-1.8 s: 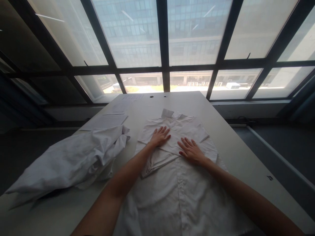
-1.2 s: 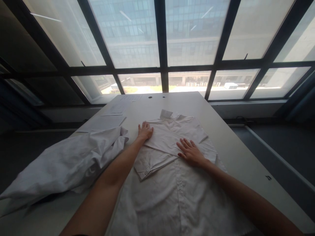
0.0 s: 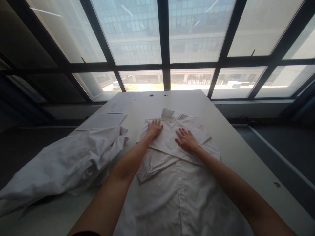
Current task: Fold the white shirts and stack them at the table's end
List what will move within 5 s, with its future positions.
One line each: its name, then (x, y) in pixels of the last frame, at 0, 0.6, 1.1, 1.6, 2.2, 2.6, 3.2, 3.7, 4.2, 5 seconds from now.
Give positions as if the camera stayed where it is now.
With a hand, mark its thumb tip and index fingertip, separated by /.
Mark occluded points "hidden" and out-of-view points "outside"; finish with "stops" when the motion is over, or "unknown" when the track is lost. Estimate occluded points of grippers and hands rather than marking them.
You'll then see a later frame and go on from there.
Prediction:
white long-sleeved button shirt: (178, 163) (178, 163) (180, 166) (182, 171) (182, 180) (182, 181) (181, 181) (181, 180) (181, 180) (180, 175)
left hand: (163, 125)/(160, 121) (144, 138)/(143, 133) (139, 145)/(142, 145) (164, 142)/(161, 135) (165, 135)/(164, 131) (164, 123)/(164, 118) (163, 123)/(164, 122) (163, 122)/(167, 122) (172, 128)/(169, 123) (171, 146)/(171, 137)

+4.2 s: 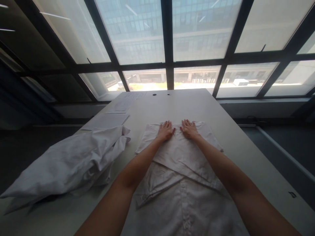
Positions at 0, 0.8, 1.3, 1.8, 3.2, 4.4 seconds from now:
white long-sleeved button shirt: (184, 182) (183, 178) (184, 158) (185, 157) (201, 157) (203, 165)
left hand: (174, 128)/(172, 123) (174, 148)/(174, 138) (175, 133)/(174, 126) (175, 132)/(173, 125) (174, 145)/(176, 138) (173, 157)/(172, 146)
right hand: (181, 127)/(182, 121) (181, 143)/(183, 134) (181, 130)/(183, 123) (178, 138)/(186, 132) (183, 137)/(188, 130) (178, 158)/(175, 146)

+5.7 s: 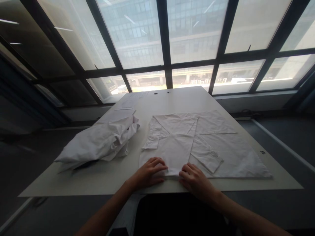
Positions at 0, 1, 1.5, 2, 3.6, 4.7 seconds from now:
white long-sleeved button shirt: (198, 139) (199, 139) (196, 132) stops
left hand: (164, 180)/(169, 169) (155, 176)/(160, 171) (156, 178)/(162, 164) (155, 178)/(162, 165) (161, 164)/(159, 164) (162, 156)/(162, 159)
right hand: (182, 179)/(180, 178) (184, 174)/(181, 168) (180, 175)/(179, 173) (180, 176)/(179, 173) (185, 162)/(189, 168) (190, 150)/(192, 156)

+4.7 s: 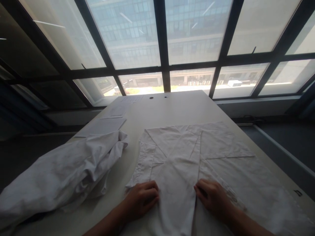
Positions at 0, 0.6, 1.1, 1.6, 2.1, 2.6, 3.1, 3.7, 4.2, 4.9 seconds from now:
white long-sleeved button shirt: (204, 164) (199, 150) (199, 151) (197, 150) (199, 153) (199, 153) (199, 153) (200, 154) (200, 152) (194, 145)
left hand: (157, 200)/(157, 204) (157, 168)/(156, 170) (168, 196)/(175, 175) (163, 205)/(163, 197) (167, 184)/(175, 175) (158, 210)/(170, 192) (134, 195)/(151, 190) (131, 194)/(142, 185) (133, 180)/(135, 180) (140, 152)/(138, 150)
right hand: (195, 187)/(199, 197) (188, 162)/(187, 163) (179, 185)/(171, 172) (181, 201)/(177, 193) (171, 217)/(165, 193) (219, 214)/(204, 196) (221, 203)/(210, 185) (273, 195)/(251, 182) (270, 175)/(262, 171) (245, 147)/(246, 151)

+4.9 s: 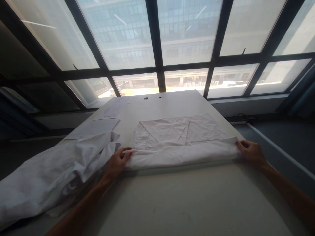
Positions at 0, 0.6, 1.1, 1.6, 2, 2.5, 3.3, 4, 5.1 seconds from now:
left hand: (133, 152)/(132, 149) (133, 150)/(133, 149) (183, 155)/(186, 145) (186, 158)/(186, 147) (186, 158)/(186, 147) (189, 164)/(190, 151) (158, 158)/(159, 147) (150, 145)/(150, 135) (144, 123)/(147, 120)
right hand: (236, 143)/(237, 147) (232, 142)/(233, 145) (186, 154)/(182, 143) (216, 148)/(217, 139) (225, 136)/(227, 137) (229, 136)/(231, 136) (212, 142)/(210, 134) (214, 139)/(212, 131) (207, 117)/(205, 117)

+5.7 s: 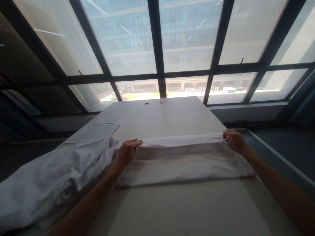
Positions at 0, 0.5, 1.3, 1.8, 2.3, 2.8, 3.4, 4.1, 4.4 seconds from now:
white long-sleeved button shirt: (186, 157) (185, 156) (185, 155) (185, 155) (185, 155) (185, 155) (185, 155) (188, 151) (189, 150)
left hand: (136, 145)/(144, 143) (134, 156)/(144, 148) (175, 142)/(172, 135) (176, 143)/(173, 135) (162, 144)/(158, 138) (142, 143)/(137, 139) (162, 150)/(159, 141) (142, 143)/(144, 140) (144, 144)/(144, 143)
right hand: (228, 139)/(224, 140) (231, 146)/(225, 146) (188, 138)/(191, 132) (208, 134)/(211, 129) (183, 140)/(185, 134) (183, 140)/(185, 134) (180, 142)/(180, 136) (175, 151)/(171, 143) (174, 149)/(174, 141)

